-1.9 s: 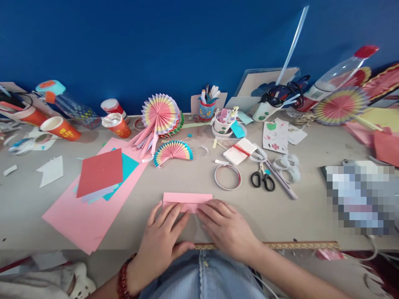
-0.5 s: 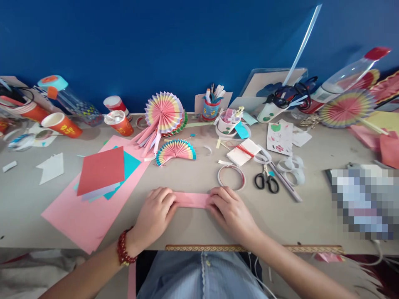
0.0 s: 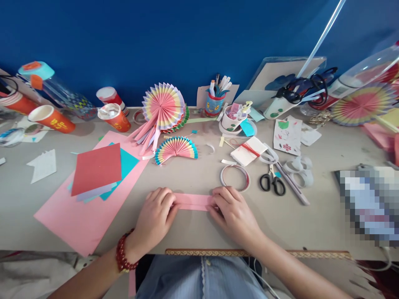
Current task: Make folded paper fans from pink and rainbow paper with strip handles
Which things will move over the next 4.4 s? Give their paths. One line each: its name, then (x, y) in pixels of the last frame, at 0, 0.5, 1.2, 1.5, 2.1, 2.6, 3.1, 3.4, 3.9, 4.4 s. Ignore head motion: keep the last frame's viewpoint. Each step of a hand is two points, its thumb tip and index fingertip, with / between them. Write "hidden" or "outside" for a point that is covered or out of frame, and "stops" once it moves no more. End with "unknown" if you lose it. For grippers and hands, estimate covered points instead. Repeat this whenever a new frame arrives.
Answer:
narrow folded pink paper strip: (193, 202) (194, 202) (190, 201) (194, 202) (195, 201) (197, 202) (194, 201) (192, 202) (194, 202) (188, 219)
left hand: (178, 202)/(175, 207) (177, 202)/(175, 206) (163, 205)/(175, 199) (169, 209)/(191, 205) (177, 217)/(193, 205) (182, 225)/(192, 206) (196, 257)/(204, 210) (171, 243)/(177, 206) (191, 233)/(193, 207) (187, 214)/(191, 212)
right hand: (212, 203)/(212, 207) (212, 203)/(212, 208) (212, 203)/(211, 207) (212, 203)/(212, 208) (207, 209)/(200, 205) (230, 219)/(213, 210) (226, 222)/(212, 212) (226, 221)/(211, 212) (229, 223)/(214, 212) (221, 215)/(207, 206)

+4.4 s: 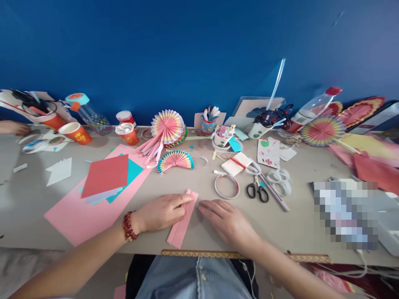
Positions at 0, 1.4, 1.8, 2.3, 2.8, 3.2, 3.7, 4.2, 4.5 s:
narrow folded pink paper strip: (183, 219) (189, 207) stops
left hand: (183, 215)/(187, 214) (175, 209)/(179, 212) (174, 214)/(186, 210) (177, 212)/(188, 209) (178, 209)/(188, 208) (178, 208)/(188, 207) (179, 208)/(189, 208) (178, 209)/(189, 207) (181, 212)/(186, 210)
right hand: (212, 216)/(200, 208) (202, 206)/(203, 208) (202, 205)/(203, 207) (205, 204)/(205, 206) (206, 202)/(205, 205) (208, 204)/(206, 205) (208, 203)/(206, 205) (207, 203)/(205, 202) (204, 209)/(197, 208)

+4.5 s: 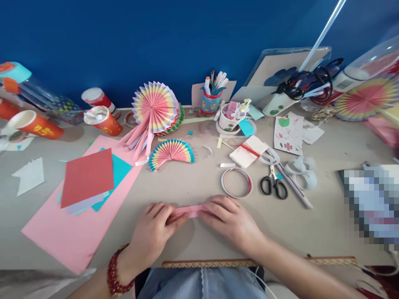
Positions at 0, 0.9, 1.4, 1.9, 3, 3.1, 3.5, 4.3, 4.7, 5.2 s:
narrow folded pink paper strip: (190, 212) (183, 213) (181, 214) (184, 214) (193, 212) (193, 211) (197, 213) (183, 214) (188, 214) (188, 210)
left hand: (181, 219)/(187, 215) (165, 215)/(171, 204) (163, 214)/(166, 207) (152, 225)/(176, 215) (177, 278)/(190, 219) (177, 280)/(190, 219) (177, 281)/(190, 220) (160, 267)/(169, 222) (175, 219)/(178, 219) (170, 210)/(174, 216)
right hand: (209, 216)/(201, 214) (209, 218)/(200, 216) (209, 219)/(200, 215) (209, 220)/(200, 216) (202, 226)/(194, 215) (200, 231)/(195, 215) (220, 226)/(210, 216) (206, 219)/(202, 218) (203, 214)/(202, 216) (203, 205)/(207, 205)

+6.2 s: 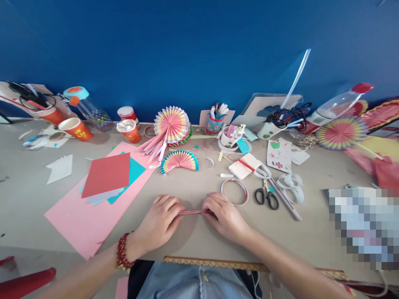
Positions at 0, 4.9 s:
narrow folded pink paper strip: (190, 213) (170, 185)
large pink paper sheet: (95, 210) (88, 178)
left hand: (180, 213)/(185, 214) (134, 230)/(143, 217)
right hand: (204, 210)/(205, 215) (223, 214)/(217, 210)

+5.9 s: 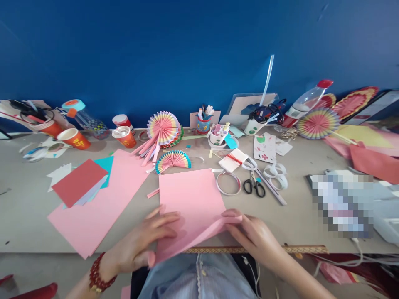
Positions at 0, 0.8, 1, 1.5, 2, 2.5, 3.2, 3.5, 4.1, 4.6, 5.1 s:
large pink paper sheet: (191, 212) (189, 207) (187, 204) (191, 202) (192, 217) stops
left hand: (158, 259)/(181, 231) (161, 206)/(160, 204) (161, 207)/(159, 189) (189, 239)/(190, 207) (187, 259)/(189, 221) (189, 257)/(190, 218) (188, 254)/(190, 217) (188, 254)/(190, 217) (188, 256)/(190, 218) (188, 258)/(191, 219) (186, 257)/(193, 222)
right hand: (230, 222)/(223, 218) (218, 200)/(217, 195) (218, 198)/(213, 185) (221, 198)/(210, 186) (223, 208)/(212, 198) (220, 203)/(211, 193) (220, 203)/(212, 193) (220, 202)/(211, 192) (221, 204)/(212, 193) stops

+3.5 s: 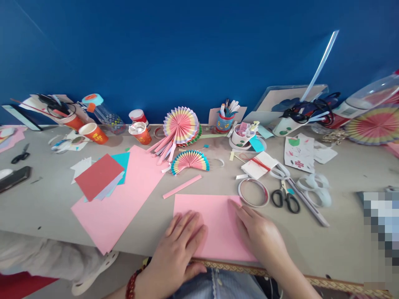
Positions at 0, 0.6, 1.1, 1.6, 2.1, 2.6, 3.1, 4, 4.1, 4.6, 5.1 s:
narrow folded pink paper strip: (182, 187) (182, 187) (182, 187) (182, 187) (182, 187) (182, 187) (182, 187) (182, 187) (182, 187) (182, 187) (182, 175)
large pink paper sheet: (211, 227) (209, 226) (209, 226) (208, 226) (209, 222) (211, 224) (210, 225) (209, 225) (210, 225) (210, 209) (206, 206)
left hand: (205, 269)/(208, 228) (205, 270)/(208, 228) (205, 272)/(209, 230) (203, 270)/(211, 234) (202, 287)/(209, 234) (203, 293)/(211, 234) (202, 293)/(209, 235) outside/(184, 251) outside/(185, 251) (179, 236)/(181, 209) (165, 178)/(168, 179)
right hand: (243, 214)/(231, 201) (243, 216)/(232, 201) (244, 214)/(234, 199) (243, 213)/(235, 199) (218, 255)/(212, 238) (215, 257)/(210, 246) (244, 274)/(231, 262) (269, 280)/(250, 263) (281, 279)/(263, 262) (261, 211)/(242, 198) (241, 225)/(230, 210)

